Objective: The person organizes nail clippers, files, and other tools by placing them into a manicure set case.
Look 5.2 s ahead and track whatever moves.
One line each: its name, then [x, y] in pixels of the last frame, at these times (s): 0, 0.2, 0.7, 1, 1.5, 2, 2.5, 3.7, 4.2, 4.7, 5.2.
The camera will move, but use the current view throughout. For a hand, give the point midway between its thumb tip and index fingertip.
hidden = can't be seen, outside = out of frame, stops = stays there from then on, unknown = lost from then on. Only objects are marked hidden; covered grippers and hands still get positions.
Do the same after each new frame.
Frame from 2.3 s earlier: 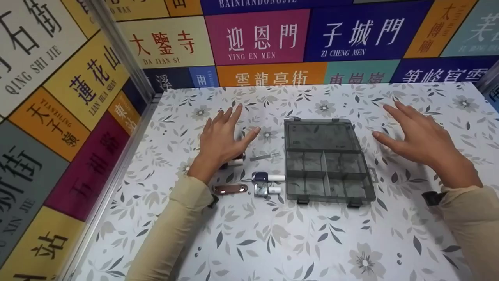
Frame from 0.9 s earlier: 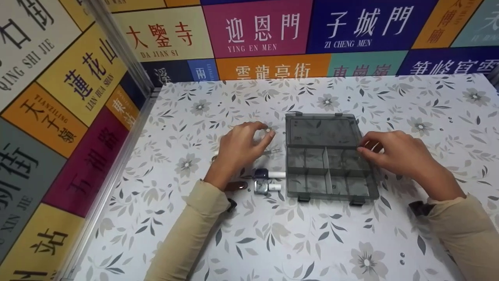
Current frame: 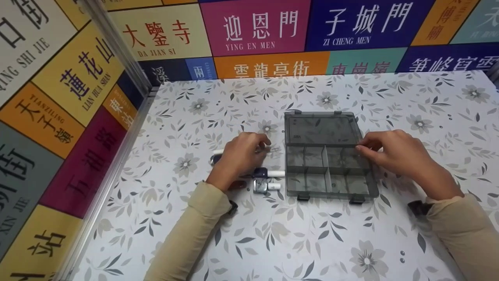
flat silver nail file: hidden hidden hidden hidden hidden [262, 141] [277, 139] [302, 147] [310, 149] [311, 150] [308, 157]
left hand: [271, 145] [272, 145] [272, 146] [269, 147] [269, 148] [268, 138] [277, 137] [299, 143] [305, 144] stops

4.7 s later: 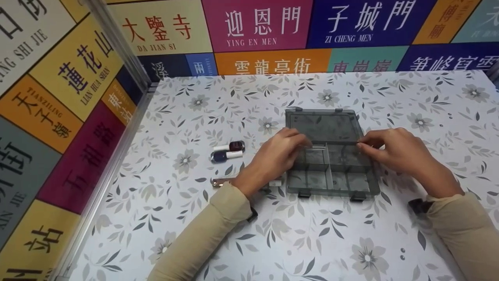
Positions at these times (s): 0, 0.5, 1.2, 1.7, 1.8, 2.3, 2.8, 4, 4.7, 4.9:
left hand: [307, 143] [305, 141] [289, 134] [281, 143] [280, 144] [282, 146] [280, 148] [278, 147] [284, 141] [287, 142]

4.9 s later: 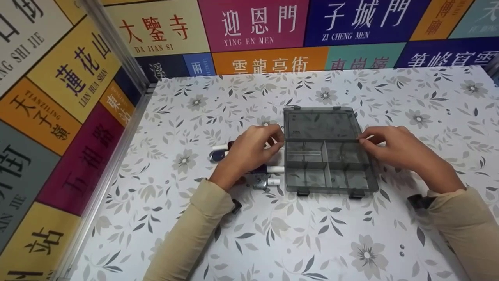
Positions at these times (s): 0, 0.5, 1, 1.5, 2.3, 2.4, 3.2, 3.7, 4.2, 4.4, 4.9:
thin metal manicure tool: hidden hidden hidden hidden hidden hidden hidden hidden hidden [289, 140] [300, 144]

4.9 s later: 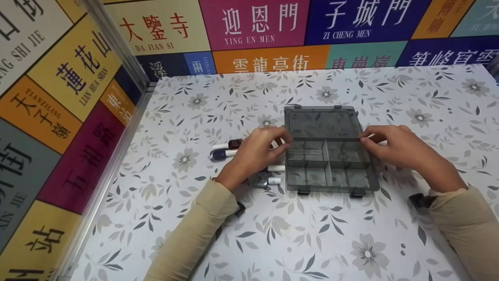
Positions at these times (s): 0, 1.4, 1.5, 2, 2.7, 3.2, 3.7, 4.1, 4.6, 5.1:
left hand: [294, 141] [297, 148] [297, 147] [293, 142] [277, 138] [257, 136] [244, 137] stops

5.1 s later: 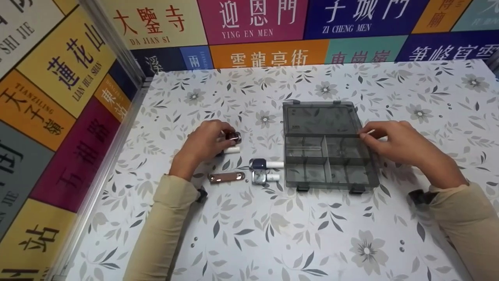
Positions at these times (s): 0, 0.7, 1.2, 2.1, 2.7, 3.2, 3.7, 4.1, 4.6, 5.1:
dark red nail polish bottle: [232, 138] [238, 130] [253, 128] [284, 132] [314, 132] [338, 135] [352, 143] [356, 146] [353, 151] [345, 149]
left hand: [240, 134] [247, 128] [260, 125] [293, 129] [324, 129] [348, 132] [359, 140] [364, 139] [362, 137] [335, 133]

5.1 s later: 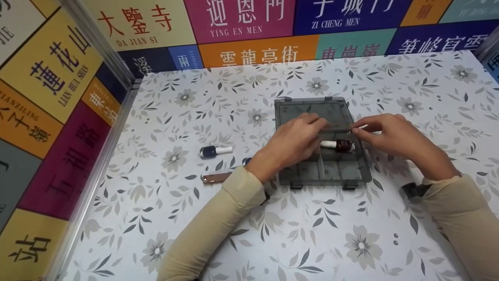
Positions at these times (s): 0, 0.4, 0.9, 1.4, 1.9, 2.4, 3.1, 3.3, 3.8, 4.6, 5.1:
navy blue nail polish bottle: [215, 151] [215, 151] [215, 151] [215, 151] [215, 151] [219, 150] [218, 149] [220, 149] [230, 147] [270, 142] [300, 142]
left hand: [327, 129] [296, 122] [267, 128] [249, 136] [233, 138] [225, 143] [225, 149] [226, 148] [237, 146] [274, 139] [303, 139]

